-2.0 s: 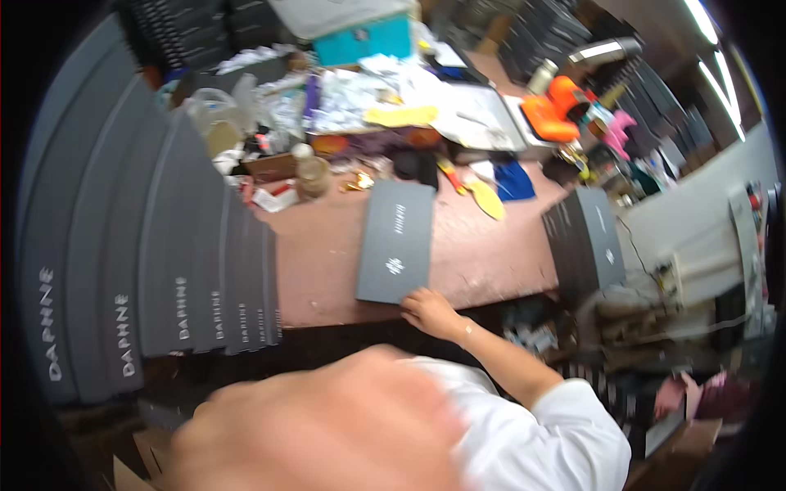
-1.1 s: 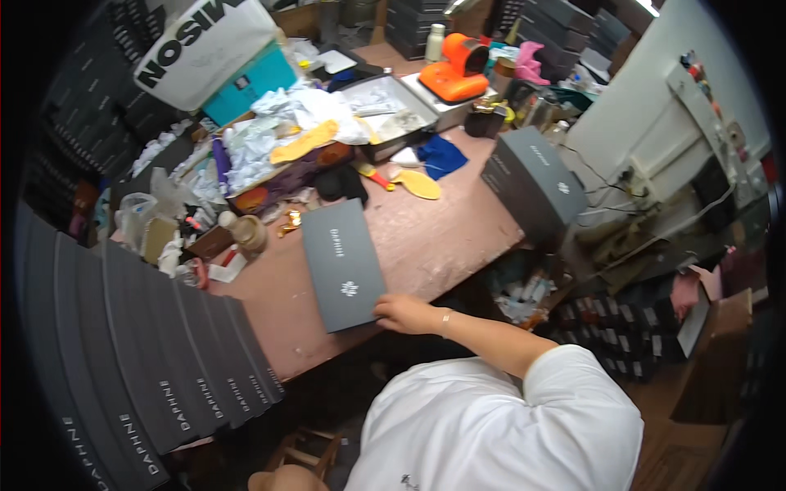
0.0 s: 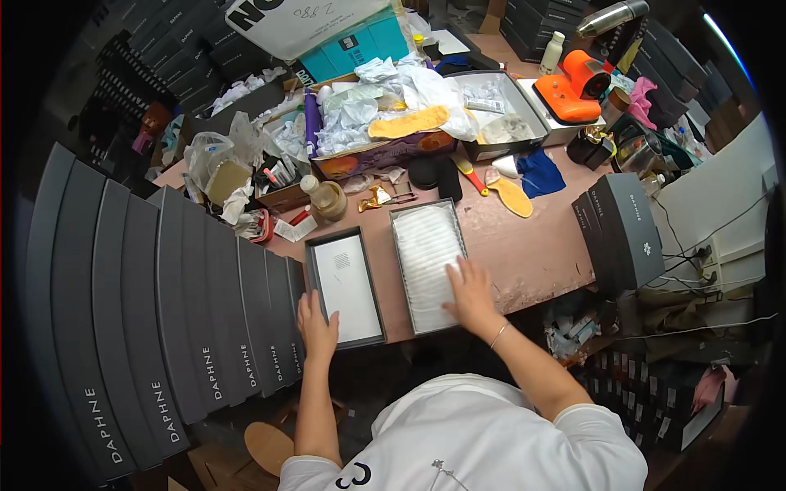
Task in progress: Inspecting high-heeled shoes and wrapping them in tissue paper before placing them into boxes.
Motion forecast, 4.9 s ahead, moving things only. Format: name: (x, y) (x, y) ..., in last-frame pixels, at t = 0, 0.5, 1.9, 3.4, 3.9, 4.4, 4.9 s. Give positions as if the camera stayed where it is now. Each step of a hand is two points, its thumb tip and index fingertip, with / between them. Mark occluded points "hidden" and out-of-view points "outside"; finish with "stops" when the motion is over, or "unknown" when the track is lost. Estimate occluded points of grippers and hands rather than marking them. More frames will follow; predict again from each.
gray DAPHNE shoebox lid: (344, 288) (328, 339) stops
white ribbed foam sheet: (429, 264) (385, 284) (404, 262) stops
beige high-heeled shoe: hidden hidden (407, 300) (398, 340) (403, 329) (393, 323) (395, 317)
white translucent tissue bag: hidden (430, 262) (375, 326) (329, 271) stops
crumpled bluish-white paper wad: hidden hidden hidden hidden (388, 312) (383, 305) (399, 280)
left hand: (334, 313)/(314, 292) (416, 288)/(404, 273) (342, 286)/(380, 292) (367, 320)/(398, 315) (370, 310)/(402, 301) (356, 306)/(387, 299) (372, 288)/(391, 287)
right hand: (445, 300)/(451, 271) (399, 334)/(394, 312) (431, 318)/(420, 285) (390, 325)/(387, 319) (397, 317)/(390, 304) (419, 298)/(416, 285) (394, 305)/(398, 293)

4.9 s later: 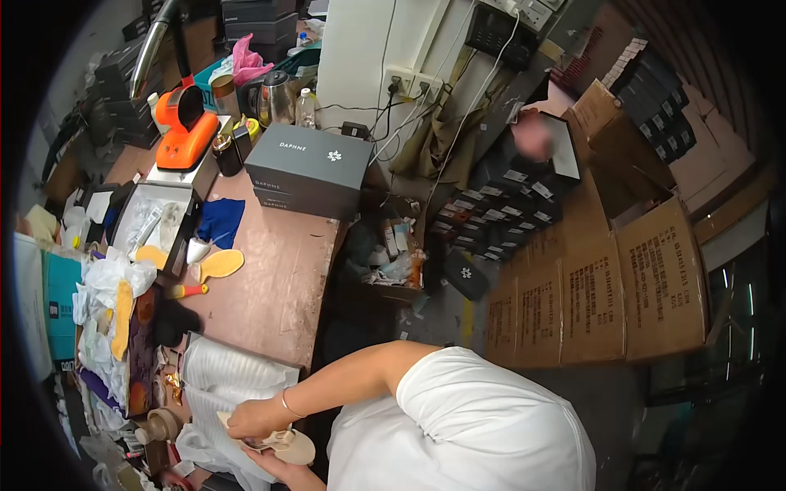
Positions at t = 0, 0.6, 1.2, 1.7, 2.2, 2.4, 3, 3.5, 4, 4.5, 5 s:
beige high-heeled shoe: (270, 439) (279, 442) (272, 450) (276, 447) (274, 438) (308, 443) (310, 440) (294, 425) (306, 444) (293, 438) (295, 445)
crumpled bluish-white paper wad: (240, 420) (223, 391) stops
white toe insert: hidden hidden (257, 453) (246, 418) (253, 388) (253, 388) (253, 388) (253, 388) (253, 388) (262, 446) (267, 454)
left hand: (239, 446)/(246, 427) (246, 473)/(245, 440) (248, 476)/(247, 448) (250, 475)/(247, 446) (242, 470)/(241, 437) (239, 464)/(246, 446) (240, 462)/(244, 450) (234, 434)/(243, 418) (244, 452)/(246, 436) (260, 466)/(263, 435) (262, 450)/(275, 431)
right hand: (255, 439)/(245, 432) (249, 448)/(244, 445) (235, 400)/(224, 396) (246, 415)/(241, 413) (245, 472)/(256, 452) (276, 486)/(262, 462) (273, 483)/(266, 463) (281, 440)/(262, 435) (298, 438)/(279, 438) (269, 425)/(252, 431) (232, 387)/(216, 382)

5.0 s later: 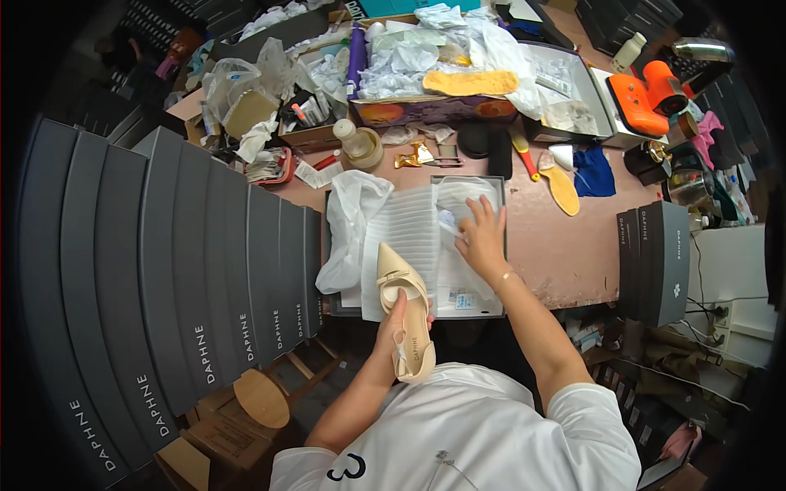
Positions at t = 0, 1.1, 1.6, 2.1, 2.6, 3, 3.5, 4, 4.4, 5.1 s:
white ribbed foam sheet: (426, 245) (426, 245) (426, 245) (426, 245) (461, 237) (428, 223) stops
beige high-heeled shoe: (407, 313) (410, 290) (424, 305) (409, 309) (367, 240) stops
beige high-heeled shoe: hidden hidden hidden hidden hidden (456, 200) (447, 311) (467, 299) (522, 213) (432, 296)
white translucent tissue bag: hidden hidden hidden hidden (465, 216) (475, 245) (451, 253) (434, 255) (475, 233) (469, 256)
crumpled bluish-white paper wad: (450, 223) (432, 275) (422, 287) (401, 284) hidden hidden hidden hidden hidden hidden
white toe insert: (395, 293) (404, 266) hidden hidden hidden hidden hidden hidden hidden hidden
crumpled bluish-white paper wad: hidden hidden hidden hidden hidden hidden hidden hidden (532, 234) (472, 261)
left hand: (402, 290)/(425, 297) (388, 273)/(421, 275) (405, 289)/(438, 297) (397, 288)/(420, 293) (482, 267)/(461, 239) (493, 333)/(495, 325) (439, 251)/(451, 252) (391, 229)/(411, 218) (465, 275)/(466, 262) (395, 271)/(441, 277)
right hand: (461, 239)/(463, 222) (439, 272)/(444, 253) (417, 299)/(425, 263) (406, 283)/(417, 236) (543, 238)/(537, 233) (468, 224)/(471, 190) (496, 238)/(501, 229) (481, 291)/(475, 267) (545, 228)/(545, 213) (438, 283)/(434, 269)

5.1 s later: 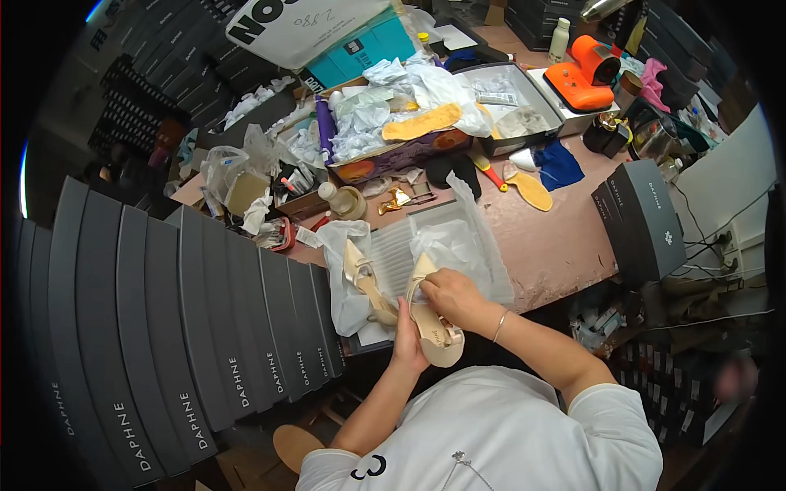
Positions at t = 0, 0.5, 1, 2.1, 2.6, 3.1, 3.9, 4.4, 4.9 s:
beige high-heeled shoe: (431, 313) (426, 318) (415, 306) (429, 339) (416, 355) (423, 353) (414, 344) (436, 338) (431, 326)
crumpled bluish-white paper wad: (458, 275) (414, 305) hidden (448, 250) stops
white toe insert: hidden hidden (409, 290) (427, 225) (427, 225) (427, 225) (427, 225) (422, 220) (415, 310)
left hand: (394, 299)/(436, 296) (387, 316)/(419, 300) (379, 301)/(416, 297) (374, 305)/(399, 298) (374, 303)/(387, 300) (376, 302)/(386, 298) (384, 285)/(397, 283) (401, 338)/(438, 323) (414, 325)/(431, 317)
right hand: (434, 301)/(427, 289) (420, 325)/(417, 289) (448, 265)/(451, 248) (386, 329)/(401, 319) (401, 364)/(398, 354) (390, 335)/(386, 305) (380, 338)/(392, 324) (430, 234)/(429, 228) (435, 309)/(430, 300)

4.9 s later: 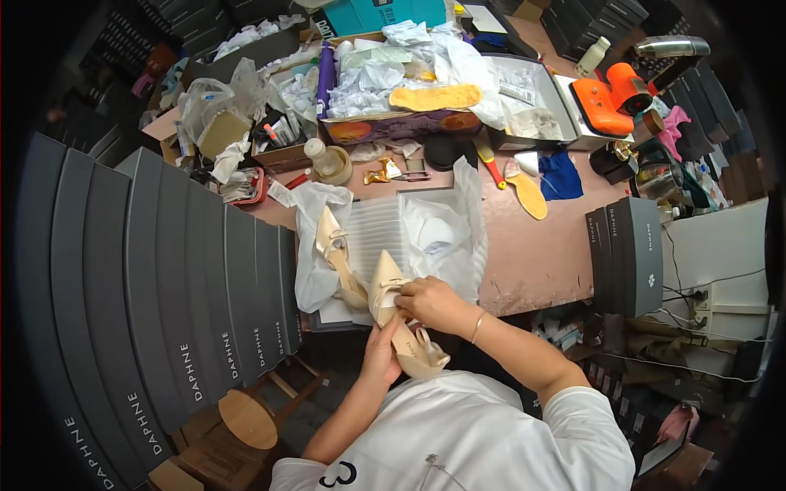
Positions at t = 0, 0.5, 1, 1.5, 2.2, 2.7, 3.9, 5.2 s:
beige high-heeled shoe: (339, 258) (339, 258) (339, 258) (339, 258) (339, 258) (342, 259) (308, 240) (334, 251)
beige high-heeled shoe: (403, 317) (397, 304) (394, 307) (403, 304) (425, 316) (429, 269) (440, 234) (379, 301)
crumpled bluish-white paper wad: (435, 238) (435, 238) (441, 238) (394, 288) (416, 295) hidden hidden (373, 275)
left hand: (386, 313)/(403, 306) (369, 295)/(402, 292) (371, 301)/(396, 299) (382, 295)/(406, 293) (407, 306)/(433, 307) (334, 282)/(342, 268) (323, 258)/(328, 243) (319, 276)/(354, 267)
right hand: (411, 300)/(408, 290) (418, 290)/(416, 281) (440, 246)/(438, 232) (406, 301)/(410, 292) (416, 293)/(419, 243) (437, 277)/(421, 249) (434, 263)/(427, 253) (394, 329)/(376, 310)

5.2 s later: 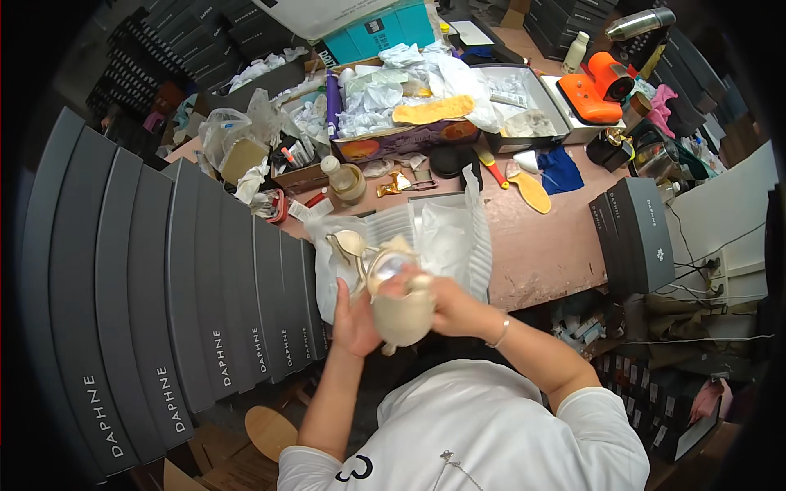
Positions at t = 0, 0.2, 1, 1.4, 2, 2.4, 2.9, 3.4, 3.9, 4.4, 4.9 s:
beige high-heeled shoe: (398, 295) (369, 307) (522, 233) (486, 251) (513, 335) (476, 324) (480, 295) (447, 271) (454, 281) (359, 263) (459, 303)
white translucent tissue bag: (445, 243) (445, 243) (454, 251) (443, 284) (470, 224) (434, 287) (444, 283) (432, 282) (445, 294) (378, 286) (472, 289)
crumpled bluish-white paper wad: (389, 266) (361, 282) hidden hidden hidden hidden hidden hidden hidden hidden hidden
left hand: (341, 278)/(373, 269) (342, 286)/(363, 279) (433, 240)/(428, 237) (433, 234)/(434, 221) (432, 245)/(423, 240) (392, 264)/(400, 250) (390, 278)/(406, 258) (443, 332)/(456, 315) (452, 381)/(471, 370) (356, 305)/(349, 287) (458, 339)/(466, 297)
right hand: (413, 317)/(395, 298) (411, 322)/(394, 285) (536, 286)/(537, 253) (505, 323)/(528, 278) (584, 383)/(535, 361) (520, 352)/(494, 335) (515, 294)/(483, 290) (499, 313)/(465, 298) (445, 311)/(440, 287) (393, 331)/(386, 296) (499, 294)/(484, 281)

